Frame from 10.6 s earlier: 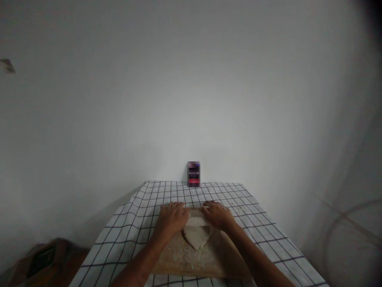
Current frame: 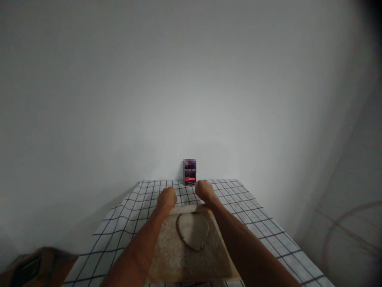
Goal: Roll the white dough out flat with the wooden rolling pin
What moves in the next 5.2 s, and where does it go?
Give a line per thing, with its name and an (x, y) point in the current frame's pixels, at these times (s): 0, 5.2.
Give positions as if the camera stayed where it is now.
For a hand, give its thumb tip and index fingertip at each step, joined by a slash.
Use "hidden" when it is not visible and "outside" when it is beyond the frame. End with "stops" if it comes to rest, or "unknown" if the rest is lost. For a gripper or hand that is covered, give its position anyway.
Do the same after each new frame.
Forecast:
left hand: (172, 194)/(173, 197) (195, 177)/(185, 174)
right hand: (198, 185)/(197, 188) (200, 223)/(201, 232)

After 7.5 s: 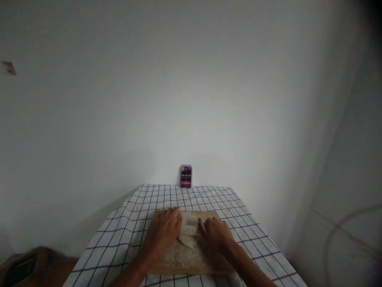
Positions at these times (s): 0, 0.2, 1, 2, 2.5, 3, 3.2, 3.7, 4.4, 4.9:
wooden rolling pin: (189, 230) (190, 224) (190, 220) (191, 241) (193, 231) (194, 234) (194, 238) (195, 233) (194, 236) (196, 240)
left hand: (179, 217)/(184, 212) (179, 210)/(183, 208) (180, 203)/(180, 205) unknown
right hand: (201, 221)/(202, 226) (201, 211)/(202, 216) (199, 209)/(199, 214) (204, 229)/(206, 241) (207, 219)/(208, 226) (209, 223)/(204, 219) (209, 225)/(204, 221) (208, 222)/(203, 219) (210, 226)/(204, 223) (209, 228)/(204, 227)

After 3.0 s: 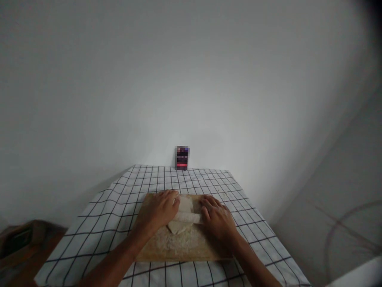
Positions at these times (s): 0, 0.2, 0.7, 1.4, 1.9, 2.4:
right hand: (204, 207)/(199, 203) (204, 210)/(199, 205) (204, 207)/(198, 203) (205, 211)/(199, 207) (204, 213)/(199, 211) (193, 191)/(192, 193)

